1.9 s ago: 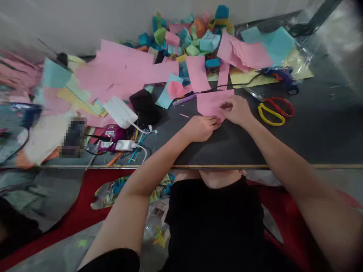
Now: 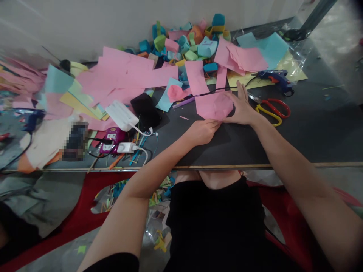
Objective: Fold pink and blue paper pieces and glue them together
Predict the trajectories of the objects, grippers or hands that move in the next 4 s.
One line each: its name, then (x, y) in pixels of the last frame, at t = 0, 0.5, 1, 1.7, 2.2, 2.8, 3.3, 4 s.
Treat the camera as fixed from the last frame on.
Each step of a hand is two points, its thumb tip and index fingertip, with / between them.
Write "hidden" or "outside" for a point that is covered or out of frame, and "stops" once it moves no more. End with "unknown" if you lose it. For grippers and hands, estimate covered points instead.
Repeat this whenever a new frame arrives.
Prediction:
left hand: (212, 129)/(221, 124) (212, 129)/(220, 125) (213, 129)/(221, 124) (212, 129)/(220, 125) (209, 129)/(217, 128) (206, 117)/(210, 114) (204, 117)/(208, 115) (207, 122)/(211, 115)
right hand: (219, 122)/(221, 94) (226, 114)/(230, 85) (219, 122)/(220, 91) (226, 114)/(229, 83) (226, 103)/(224, 89) (221, 114)/(217, 115) (227, 120)/(221, 121) (212, 111)/(213, 112)

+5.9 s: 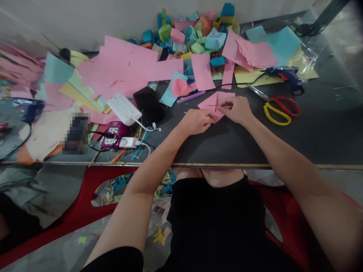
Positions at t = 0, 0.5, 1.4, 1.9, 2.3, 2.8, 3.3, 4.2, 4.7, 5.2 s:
left hand: (208, 121)/(214, 124) (206, 119)/(213, 123) (206, 122)/(213, 125) (214, 117)/(214, 119) (212, 117)/(215, 119) (205, 121)/(215, 123) (208, 123)/(211, 125) (215, 117)/(217, 110) (213, 117)/(217, 110) (218, 127)/(216, 108)
right hand: (217, 108)/(218, 109) (218, 107)/(219, 109) (218, 107)/(220, 110) (217, 107)/(217, 99) (218, 106)/(215, 105) (218, 107)/(215, 105) (218, 107)/(215, 105) (218, 106)/(216, 104) stops

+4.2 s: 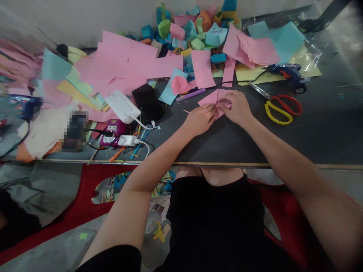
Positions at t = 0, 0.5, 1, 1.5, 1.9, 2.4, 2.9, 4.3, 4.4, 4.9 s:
left hand: (215, 115)/(217, 108) (213, 116)/(217, 108) (218, 126)/(216, 106) (216, 122)/(216, 114) (216, 123)/(214, 120) (217, 121)/(214, 121) stops
right hand: (218, 104)/(216, 102) (217, 105)/(217, 101) (217, 102)/(217, 101) (218, 103)/(217, 102) (219, 103)/(217, 101) (213, 115)/(222, 90) (232, 101)/(249, 76) (227, 107)/(233, 89) (229, 106)/(235, 89) (230, 102)/(239, 83)

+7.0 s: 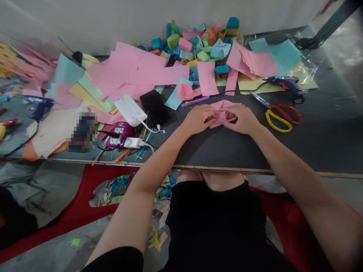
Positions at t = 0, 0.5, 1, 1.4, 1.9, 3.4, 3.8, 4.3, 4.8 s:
folded pink paper sheet: (220, 114) (218, 114) (219, 114) (220, 117) (219, 120) (218, 123) (216, 122) (215, 119) (215, 117)
left hand: (213, 119)/(215, 119) (210, 117)/(216, 112) (209, 115)/(217, 114) (207, 115)/(216, 116) (213, 117)/(218, 115) (213, 121)/(219, 115) (212, 120)/(219, 114) stops
right hand: (222, 119)/(216, 110) (223, 118)/(218, 113) (225, 118)/(219, 114) (231, 118)/(219, 117) (229, 120)/(219, 119) (225, 134)/(215, 122) (220, 136)/(215, 133) (223, 131)/(215, 132) (216, 119)/(217, 122)

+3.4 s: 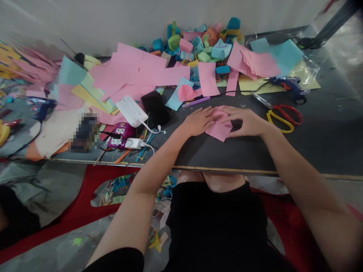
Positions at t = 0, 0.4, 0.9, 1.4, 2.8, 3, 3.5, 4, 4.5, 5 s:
folded pink paper sheet: (218, 124) (217, 123) (215, 120) (215, 117) stops
left hand: (213, 121)/(220, 116) (212, 120)/(219, 114) (212, 120)/(219, 113) (212, 119)/(218, 112) (209, 128)/(214, 122) (210, 128)/(214, 121) (211, 129)/(214, 122) (210, 131)/(213, 120) (210, 129)/(214, 124) (213, 128)/(213, 128)
right hand: (225, 135)/(216, 122) (221, 137)/(215, 133) (224, 132)/(216, 132) (216, 119)/(218, 123) (216, 120)/(217, 120) stops

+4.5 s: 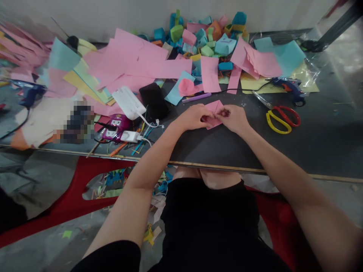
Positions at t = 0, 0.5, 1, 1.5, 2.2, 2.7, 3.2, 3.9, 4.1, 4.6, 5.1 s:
left hand: (210, 126)/(213, 121) (212, 125)/(213, 126) (216, 121)/(212, 123) (215, 119)/(221, 112) (214, 120)/(222, 119) (214, 120)/(222, 118) (213, 125)/(223, 118) (213, 126)/(222, 118) (213, 126)/(223, 118) (213, 126)/(222, 119) (218, 121)/(224, 112)
right hand: (216, 116)/(217, 116) (216, 115)/(216, 116) (223, 118)/(223, 115) (228, 117)/(226, 113) (229, 121)/(225, 115) (230, 122)/(227, 119) (227, 125)/(224, 120) (216, 125)/(223, 101) (219, 125)/(226, 101) (227, 125)/(229, 102) (221, 120)/(223, 105)

